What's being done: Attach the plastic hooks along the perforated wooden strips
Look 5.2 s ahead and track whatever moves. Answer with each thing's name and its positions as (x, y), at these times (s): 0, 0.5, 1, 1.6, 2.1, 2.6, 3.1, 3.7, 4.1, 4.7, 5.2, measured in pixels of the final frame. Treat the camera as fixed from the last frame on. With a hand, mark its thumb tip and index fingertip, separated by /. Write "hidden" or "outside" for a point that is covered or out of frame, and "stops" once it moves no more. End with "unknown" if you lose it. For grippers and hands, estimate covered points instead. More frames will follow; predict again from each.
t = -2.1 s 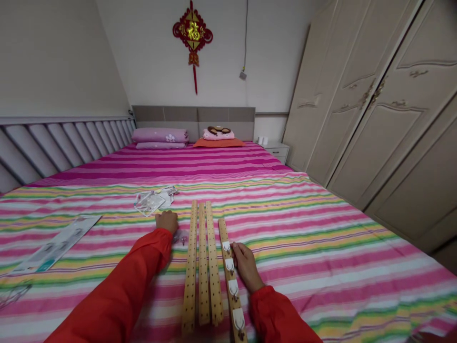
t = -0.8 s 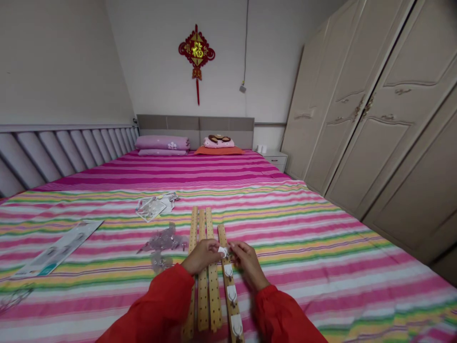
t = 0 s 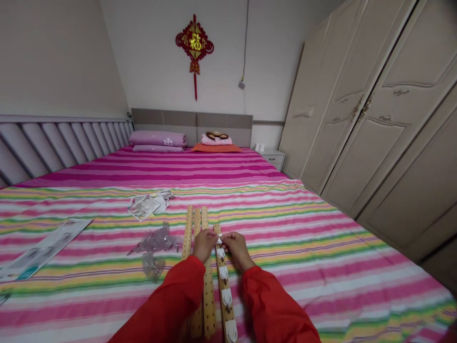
clear adhesive hook: (153, 269) (153, 269) (153, 269) (153, 269) (153, 269) (153, 269) (153, 269) (158, 270) (165, 265) (192, 281) (210, 279)
left hand: (219, 236)/(217, 236) (218, 239)/(220, 239) (216, 241)/(219, 240) (218, 243)/(219, 240) (216, 242)/(218, 233) (185, 279)/(187, 273) (165, 289)/(162, 285) (161, 284)/(158, 281) (158, 279)/(153, 277) (175, 296)/(177, 293) (204, 277)/(205, 274)

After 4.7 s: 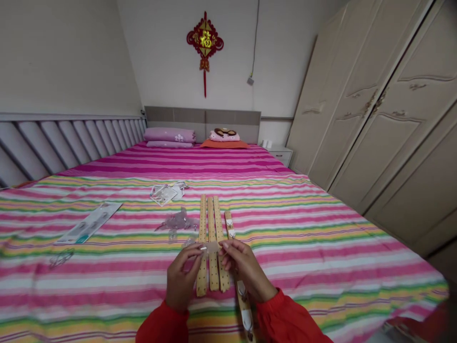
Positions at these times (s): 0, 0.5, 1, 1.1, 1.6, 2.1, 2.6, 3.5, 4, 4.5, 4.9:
clear adhesive hook: (211, 248) (226, 247) (233, 213) (232, 211) (228, 214) (229, 210) (228, 209) (231, 208) (228, 214) stops
left hand: (200, 256)/(200, 255) (221, 244)/(222, 243) (223, 224)/(225, 219) (222, 223)/(226, 217) (218, 224)/(225, 215) (219, 207)/(221, 201) (225, 209)/(225, 209) (228, 208)/(226, 208) (219, 218)/(225, 214) (222, 221)/(227, 218) (223, 223)/(228, 221)
right hand: (224, 243)/(220, 245) (230, 244)/(232, 245) (235, 214)/(238, 216) (234, 213)/(238, 215) (232, 214)/(235, 215) (233, 210)/(233, 210) (234, 204)/(233, 204) (234, 207)/(233, 206) (231, 212)/(232, 212) stops

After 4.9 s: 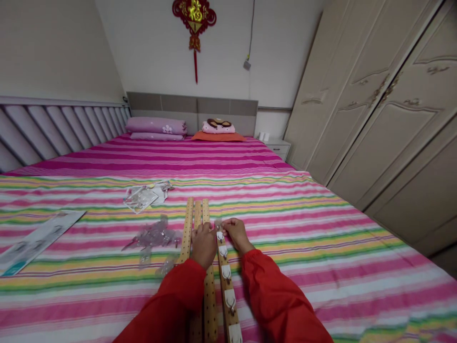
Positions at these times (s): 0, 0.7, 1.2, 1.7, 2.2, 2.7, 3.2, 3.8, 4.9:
wooden strip with white hooks: (226, 277) (226, 277) (226, 277) (226, 277) (226, 277) (226, 277) (226, 277) (228, 281) (296, 252)
clear adhesive hook: (219, 225) (218, 226) (219, 227) (220, 227) (220, 229) (286, 221) stops
left hand: (213, 236)/(219, 232) (213, 237)/(223, 232) (215, 234)/(222, 230) (215, 229)/(220, 223) (216, 228)/(220, 223) (208, 237)/(210, 227) (137, 279)/(145, 270) (141, 279)/(148, 268) (143, 277)/(148, 268)
right hand: (221, 223)/(224, 224) (218, 226)/(214, 221) (216, 226)/(214, 220) unknown

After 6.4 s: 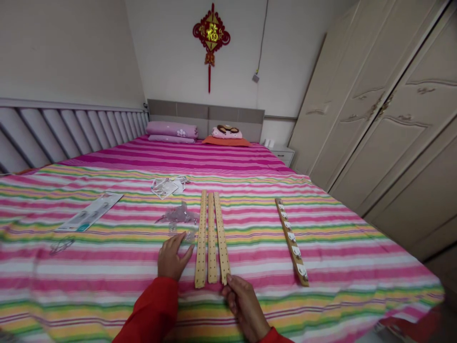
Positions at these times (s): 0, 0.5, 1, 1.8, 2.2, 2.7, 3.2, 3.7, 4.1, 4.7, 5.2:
perforated wooden strip: (221, 233) (231, 238) stops
clear adhesive hook: (189, 237) (189, 237) (186, 237) (186, 239) (187, 241) (182, 242) (175, 240) (168, 244) (211, 263) (235, 284) (240, 288)
left hand: (190, 245)/(186, 233) (189, 244)/(185, 232) (189, 244)/(183, 234) (185, 244)/(184, 238) (185, 246)/(184, 240) (182, 245)/(183, 240) (179, 243)/(178, 237) (164, 245)/(171, 244) (212, 273)/(206, 256) (232, 288)/(228, 269) (240, 280)/(235, 279)
right hand: (228, 273)/(228, 287) (239, 284)/(236, 297) (240, 289)/(235, 300) (219, 267)/(215, 264) (201, 236)/(193, 232) (198, 235)/(192, 237) (199, 234)/(192, 227) (204, 261)/(199, 260) (222, 282)/(224, 257) (251, 280)/(239, 272) (245, 289)/(242, 287)

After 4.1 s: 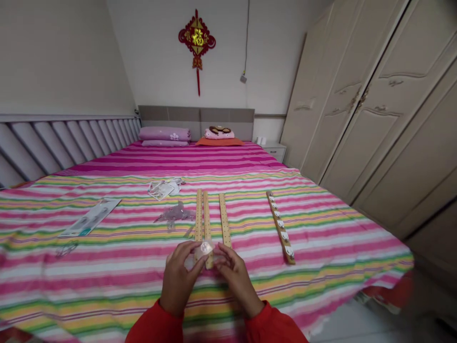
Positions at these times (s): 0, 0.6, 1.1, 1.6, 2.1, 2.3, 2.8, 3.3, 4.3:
clear adhesive hook: (206, 250) (227, 265) (232, 268) (232, 267) (233, 261) (233, 261) (232, 264) (232, 265) (232, 270)
left hand: (207, 257)/(202, 245) (225, 268)/(222, 255) (232, 261)/(229, 262) (231, 255)/(228, 255) (233, 250)/(231, 251) (232, 250)/(231, 252) (230, 253)/(232, 255) (229, 254)/(231, 256) (241, 254)/(234, 265)
right hand: (217, 265)/(218, 245) (241, 260)/(231, 256) (237, 268)/(235, 268) (238, 265)/(237, 272) (236, 261)/(239, 270) (236, 261)/(239, 271) (236, 263)/(238, 273) (233, 263)/(235, 276) (233, 266)/(236, 281)

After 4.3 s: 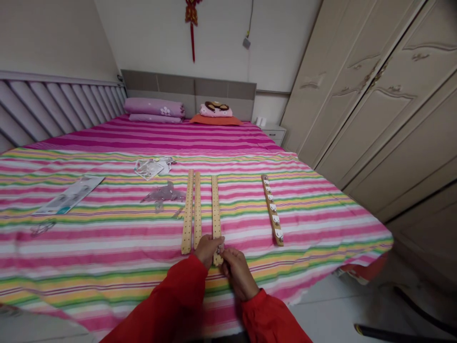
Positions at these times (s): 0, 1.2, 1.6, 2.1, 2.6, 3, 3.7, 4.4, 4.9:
clear adhesive hook: (179, 212) (178, 213) (172, 209) (206, 222) (221, 222) (217, 227) stops
left hand: (229, 236)/(222, 246) (180, 219)/(179, 218) (173, 213)/(171, 213) (204, 228)/(202, 226) (215, 227)/(215, 227) (207, 232)/(213, 230) (206, 237)/(217, 229) (207, 241)/(220, 234) (209, 241)/(219, 234)
right hand: (220, 248)/(223, 260) (224, 244)/(222, 259) (233, 240)/(233, 252) (219, 228)/(219, 231) (225, 218)/(224, 221) (221, 222)/(220, 224) (220, 223)/(219, 224) (220, 223)/(219, 225) (220, 227)/(216, 220)

